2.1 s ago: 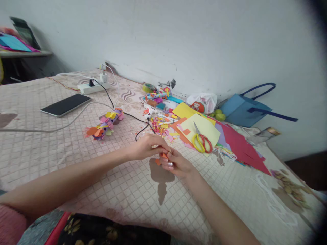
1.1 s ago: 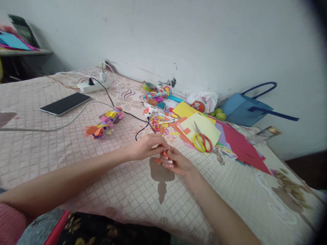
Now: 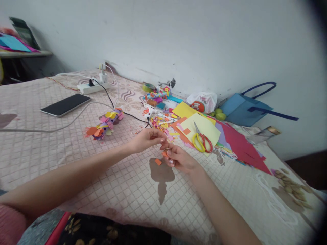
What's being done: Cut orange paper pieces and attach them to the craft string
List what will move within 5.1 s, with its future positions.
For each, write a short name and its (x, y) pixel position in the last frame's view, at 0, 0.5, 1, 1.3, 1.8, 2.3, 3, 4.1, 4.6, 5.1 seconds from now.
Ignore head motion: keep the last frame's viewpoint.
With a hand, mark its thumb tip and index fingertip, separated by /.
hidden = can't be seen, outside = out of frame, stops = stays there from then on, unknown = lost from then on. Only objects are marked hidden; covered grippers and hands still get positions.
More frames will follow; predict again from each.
small orange paper piece: (165, 154) (172, 143) (167, 146) (166, 146) (167, 145) (165, 146) (165, 146) (164, 147) (164, 146) (163, 144)
left hand: (166, 141)/(165, 141) (162, 138)/(162, 131) (169, 145)/(164, 147) (169, 144)/(165, 146) (167, 144)/(164, 147) (167, 146)/(163, 148) (168, 147)/(163, 149) (168, 145)/(163, 149) (167, 146)/(161, 149) (166, 143)/(159, 148)
right hand: (167, 152)/(163, 150) (172, 141)/(173, 138) (171, 143)/(169, 140) (168, 145)/(167, 147) (172, 141)/(167, 148) (167, 146)/(167, 150) (168, 145)/(167, 150) (166, 146)/(167, 152) (164, 146)/(165, 151) (165, 143)/(165, 149)

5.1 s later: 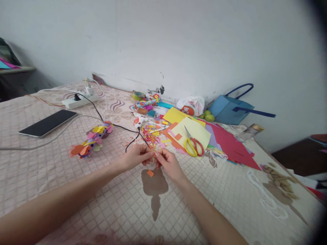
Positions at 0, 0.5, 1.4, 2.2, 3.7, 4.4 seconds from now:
scissors with yellow and red handles: (191, 142) (191, 142) (191, 142) (191, 142) (166, 150) (166, 155)
small orange paper piece: (154, 154) (154, 155) (155, 157) (155, 157) (155, 155) (149, 143)
left hand: (157, 154)/(151, 159) (156, 158)/(151, 159) (156, 156)/(151, 159) (157, 157)/(152, 160) (158, 155)/(153, 159) (153, 142)/(149, 146)
right hand: (156, 154)/(156, 159) (155, 156)/(156, 160) (158, 153)/(158, 160) (158, 154)/(158, 159) (156, 156)/(161, 152) (161, 152)/(157, 157)

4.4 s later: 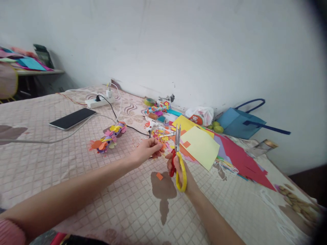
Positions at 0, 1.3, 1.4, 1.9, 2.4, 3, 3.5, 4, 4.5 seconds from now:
scissors with yellow and red handles: (178, 159) (184, 153) (183, 155) (170, 164) stops
small orange paper piece: (161, 146) (170, 154) (167, 147) (163, 135) stops
left hand: (166, 145)/(161, 149) (173, 152)/(167, 157) (170, 146)/(166, 151) (164, 133)/(161, 138) stops
right hand: (173, 156)/(167, 160) (176, 151)/(175, 156) (181, 150)/(173, 155) (164, 162)/(162, 169) (161, 163)/(163, 173) (161, 162)/(163, 173) (161, 163)/(164, 172) stops

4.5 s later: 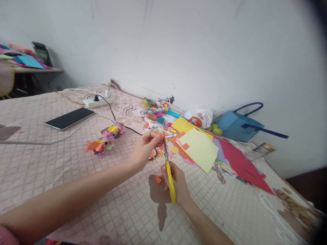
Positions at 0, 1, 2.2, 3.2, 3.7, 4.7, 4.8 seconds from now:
scissors with yellow and red handles: (168, 167) (170, 166) (170, 166) (188, 157) (178, 162) (169, 166) (169, 166)
small orange paper piece: (162, 137) (162, 136) (162, 136) (171, 157) (166, 146) (162, 138) (162, 138)
left hand: (162, 136)/(161, 140) (162, 134)/(160, 138) (162, 135)/(161, 139) (174, 158)/(169, 161) (169, 145)/(165, 147) (163, 138)/(162, 141) (163, 138)/(162, 141)
right hand: (161, 165)/(165, 175) (162, 164)/(166, 175) (164, 165)/(167, 176) (174, 158)/(177, 160) (173, 159)/(169, 166) (162, 165)/(165, 173) (162, 165)/(165, 173)

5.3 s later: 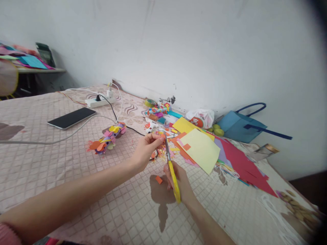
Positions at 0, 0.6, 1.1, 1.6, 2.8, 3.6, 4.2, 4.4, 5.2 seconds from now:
scissors with yellow and red handles: (171, 167) (171, 166) (171, 166) (189, 158) (186, 158) (172, 165) stops
small orange paper piece: (163, 138) (164, 138) (163, 138) (172, 159) (171, 159) (165, 139) stops
left hand: (165, 138)/(163, 141) (165, 138)/(163, 141) (165, 138)/(163, 141) (176, 163)/(171, 164) (174, 159)/(168, 161) (165, 138)/(163, 142) stops
right hand: (163, 166)/(166, 174) (163, 165)/(166, 174) (163, 165)/(167, 174) (175, 157)/(179, 161) (175, 157)/(175, 162) (165, 164)/(169, 173) (166, 165)/(169, 173) (166, 165)/(170, 173) (167, 165)/(172, 174)

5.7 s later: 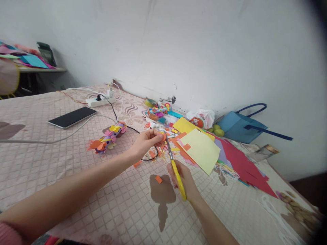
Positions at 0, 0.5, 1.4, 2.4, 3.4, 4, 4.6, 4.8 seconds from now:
scissors with yellow and red handles: (174, 165) (176, 164) (179, 162) (188, 158) hidden (175, 165) stops
small orange paper piece: (164, 137) (163, 137) (166, 142) (175, 159) (165, 139) stops
left hand: (165, 136)/(162, 139) (164, 135)/(161, 138) (168, 140)/(164, 143) (175, 160)/(169, 161) (166, 138)/(163, 140) stops

